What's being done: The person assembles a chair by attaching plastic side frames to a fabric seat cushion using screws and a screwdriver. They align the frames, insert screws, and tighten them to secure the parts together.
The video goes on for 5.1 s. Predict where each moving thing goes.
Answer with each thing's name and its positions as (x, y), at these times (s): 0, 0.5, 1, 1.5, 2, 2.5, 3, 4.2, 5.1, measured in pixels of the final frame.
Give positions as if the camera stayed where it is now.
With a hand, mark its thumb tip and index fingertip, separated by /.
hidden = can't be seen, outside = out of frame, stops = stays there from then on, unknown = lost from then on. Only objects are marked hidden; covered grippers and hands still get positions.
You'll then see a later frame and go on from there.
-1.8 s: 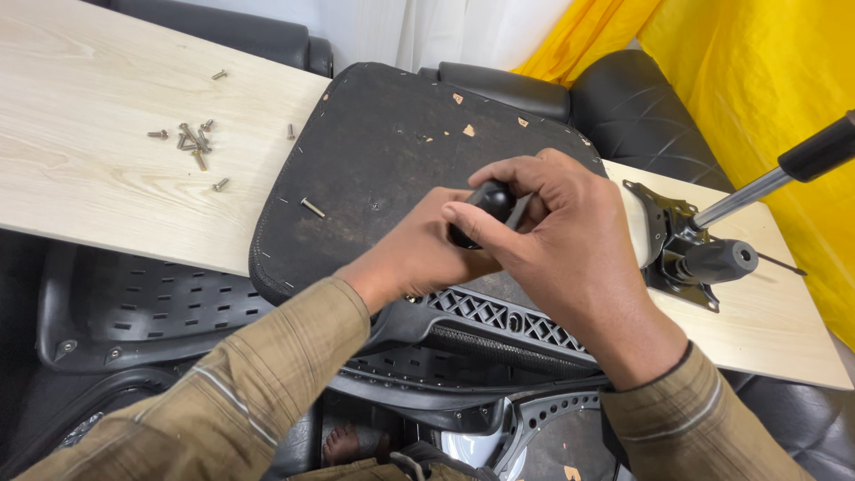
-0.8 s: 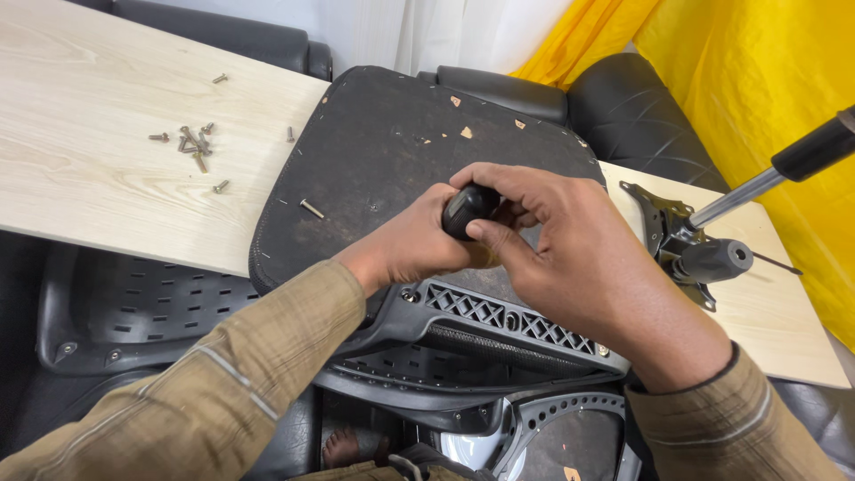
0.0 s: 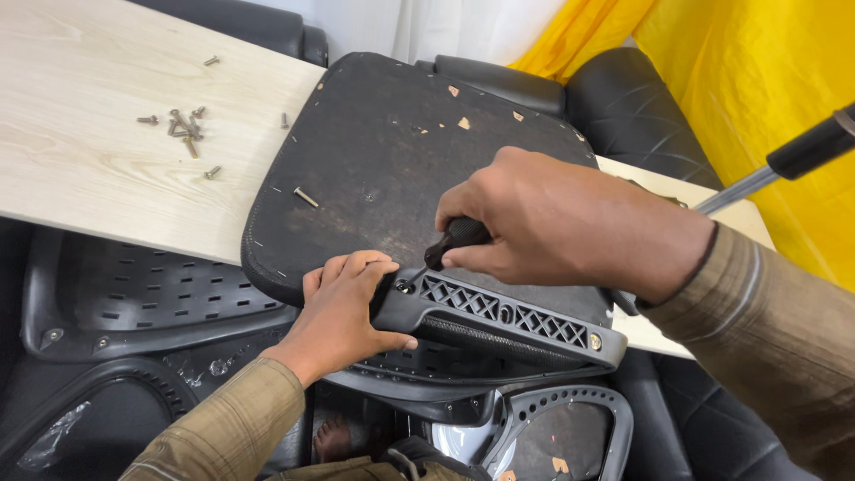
black plastic armrest frame: (494, 315) (494, 320) (501, 325) (499, 322) (495, 323) (497, 322) (490, 325) (518, 311) (518, 311)
black-handled Phillips screwdriver: (444, 250) (432, 250) (444, 236) (437, 240) (435, 241) (436, 243) (440, 248) (534, 310) (408, 233)
long metal screw: (306, 198) (306, 198) (306, 198) (306, 198) (306, 198) (306, 198) (306, 198) (310, 208) (250, 142)
left hand: (411, 352)/(396, 265) (410, 355)/(402, 269) (415, 355)/(403, 273) (421, 335)/(409, 276) (415, 357)/(410, 271) (416, 356)/(413, 271) (415, 360)/(412, 274) (302, 210)/(309, 205) (287, 156)/(294, 135)
right hand: (450, 264)/(446, 240) (460, 274)/(422, 250) (448, 224)/(458, 198) (472, 230)/(443, 174) (461, 230)/(464, 184) (457, 226)/(472, 188) (455, 231)/(473, 196) (549, 351)/(569, 360) (406, 269)/(421, 291)

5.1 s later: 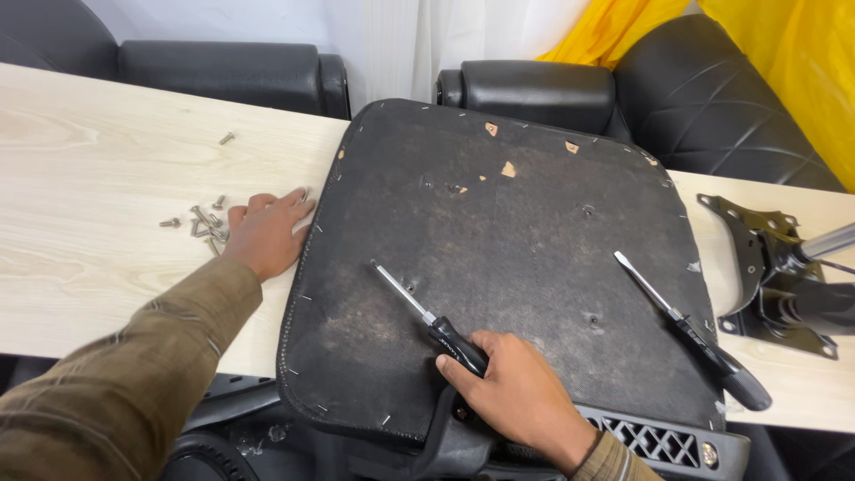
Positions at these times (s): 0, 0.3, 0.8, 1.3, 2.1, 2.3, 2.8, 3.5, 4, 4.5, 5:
black-handled Phillips screwdriver: (441, 330) (425, 312) (316, 290) (173, 294) (148, 257) (150, 264) (129, 284) stops
black-handled flathead screwdriver: (695, 334) (695, 334) (695, 334) (695, 334) (695, 334) (675, 334) (483, 306) (254, 251) (238, 243) (223, 265) (223, 265)
long metal screw: (262, 232) (247, 212) (247, 212) (247, 212) (247, 212) (247, 212) (247, 212) (247, 212) hidden hidden hidden
left hand: (306, 229)/(310, 203) (278, 239)/(262, 215) (337, 298)/(339, 290) (200, 299)/(189, 291) (188, 298)/(137, 272) (190, 301)/(134, 275) (427, 305)/(408, 272) (272, 278)/(250, 240) (255, 268)/(227, 247) (332, 297)/(299, 269) (346, 304)/(304, 282)
right hand: (444, 364)/(465, 386) (421, 343)/(441, 361) (302, 364)/(316, 295) (314, 423)/(309, 369) (485, 336)/(494, 295) (640, 326)/(682, 302) (497, 306)/(479, 296) (377, 448)/(368, 378) (388, 442)/(372, 374) (390, 436)/(370, 350) (389, 431)/(379, 329)

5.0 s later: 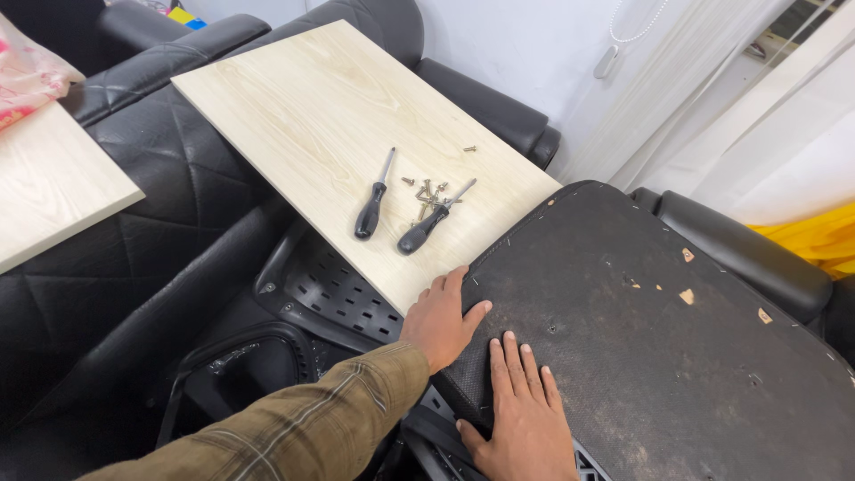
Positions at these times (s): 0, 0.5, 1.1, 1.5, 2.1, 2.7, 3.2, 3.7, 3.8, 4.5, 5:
black fabric seat cushion: (648, 361) (655, 370) (644, 394) (652, 409) (704, 391) (742, 384) (698, 346) (671, 344) (666, 347) (682, 352) (648, 324)
black plastic armrest frame: (585, 468) (585, 468) outside outside outside outside outside (785, 289) (785, 289) (715, 214) (693, 192)
left hand: (486, 305)/(460, 268) (485, 303)/(459, 266) (507, 281)/(463, 262) (501, 316)/(461, 320) (517, 272)/(466, 223) (527, 274)/(502, 288) (586, 444)/(559, 459) (648, 459)/(611, 467) (648, 455)/(619, 472) (537, 275)/(512, 257) (539, 213)/(493, 219)
right hand: (464, 430)/(500, 342) (515, 437)/(549, 388) outside outside outside outside unknown

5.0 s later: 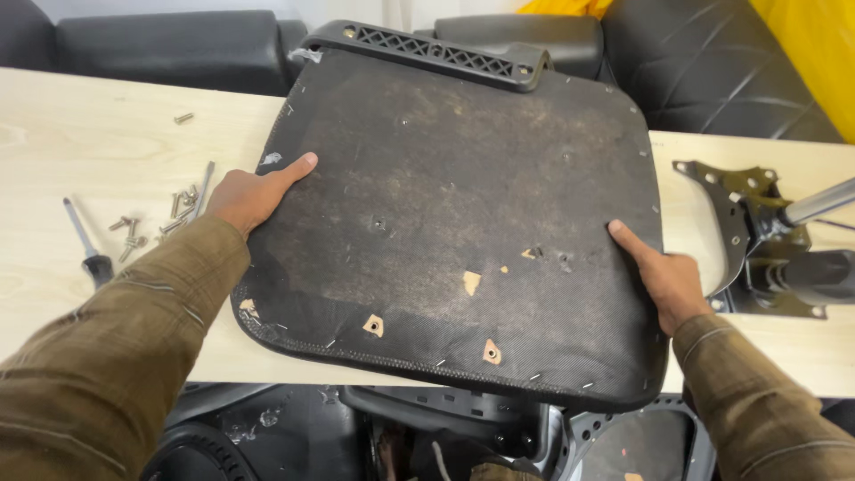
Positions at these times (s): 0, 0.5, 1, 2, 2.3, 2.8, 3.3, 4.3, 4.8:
black fabric seat cushion: (461, 220) (471, 207) (475, 238) (499, 280) stops
black plastic armrest frame: (434, 52) (434, 14) (436, 40) hidden hidden hidden hidden hidden hidden
black plastic armrest frame: (628, 428) (628, 428) (628, 428) (628, 428) outside outside outside outside outside
left hand: (311, 166)/(280, 197) (309, 179)/(291, 196) (303, 226)/(277, 248) (550, 457)/(546, 387) outside/(572, 476) outside outside/(523, 471) outside outside
right hand: (620, 234)/(635, 264) (635, 236)/(650, 250) (646, 266)/(666, 271) outside outside outside outside outside outside

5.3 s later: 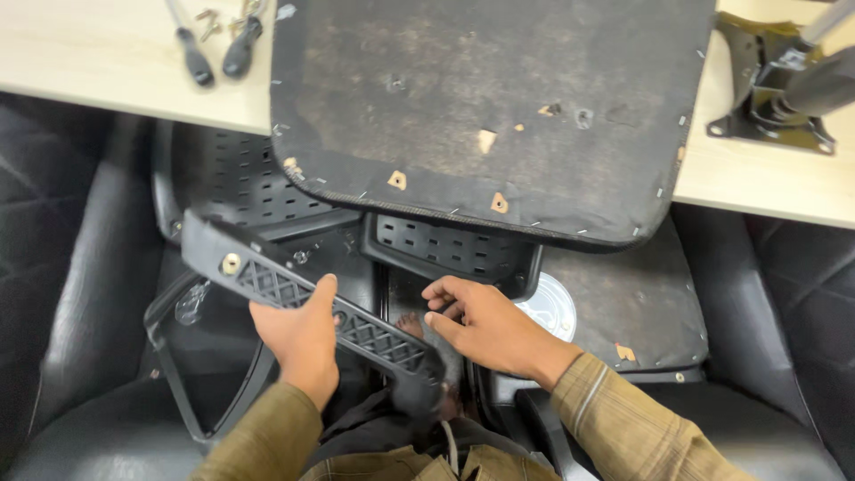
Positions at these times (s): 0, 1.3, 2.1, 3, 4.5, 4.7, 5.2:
black plastic armrest frame: (314, 310) (341, 314) (357, 262) (248, 270) (228, 171) stops
black plastic armrest frame: (207, 354) (207, 354) (207, 354) (207, 354) (212, 315) (197, 333) (165, 316)
left hand: (333, 278)/(283, 271) (343, 352)/(347, 297) (299, 253)/(292, 253) (177, 240)/(198, 239) (267, 383)/(258, 370) (209, 397)/(194, 371) (193, 432)/(176, 430)
right hand: (434, 322)/(429, 302) (395, 333)/(385, 231) (450, 292)/(448, 248) (356, 356)/(348, 309) (367, 328)/(370, 314) (348, 315)/(350, 303) (322, 300)/(295, 233)

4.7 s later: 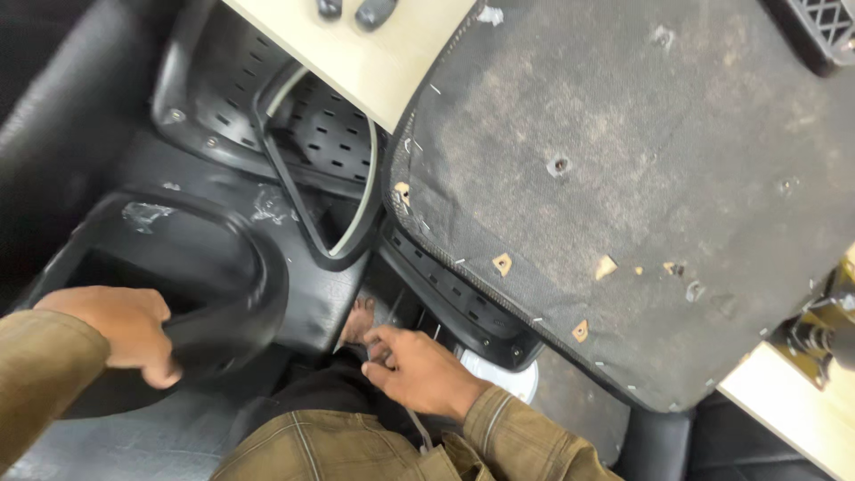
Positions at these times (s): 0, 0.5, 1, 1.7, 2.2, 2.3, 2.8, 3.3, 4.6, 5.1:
black plastic armrest frame: (167, 294) (165, 318) (191, 364) (379, 269) (443, 275) (444, 271) (433, 271) (436, 269) (413, 256) (426, 260)
left hand: (155, 377)/(143, 326) (138, 463)/(115, 451) outside/(154, 451) (364, 298)/(356, 281) (402, 263)/(393, 260) (400, 261)/(394, 257) (410, 258)/(412, 255) (435, 251)/(420, 242) (412, 257)/(399, 244) (406, 256)/(403, 250)
right hand: (365, 371)/(366, 345) (346, 345)/(346, 253) (342, 336)/(332, 280) (453, 361)/(466, 326) (503, 355)/(527, 298) (499, 355)/(526, 295) (489, 354)/(515, 303) (489, 355)/(517, 296) outside outside

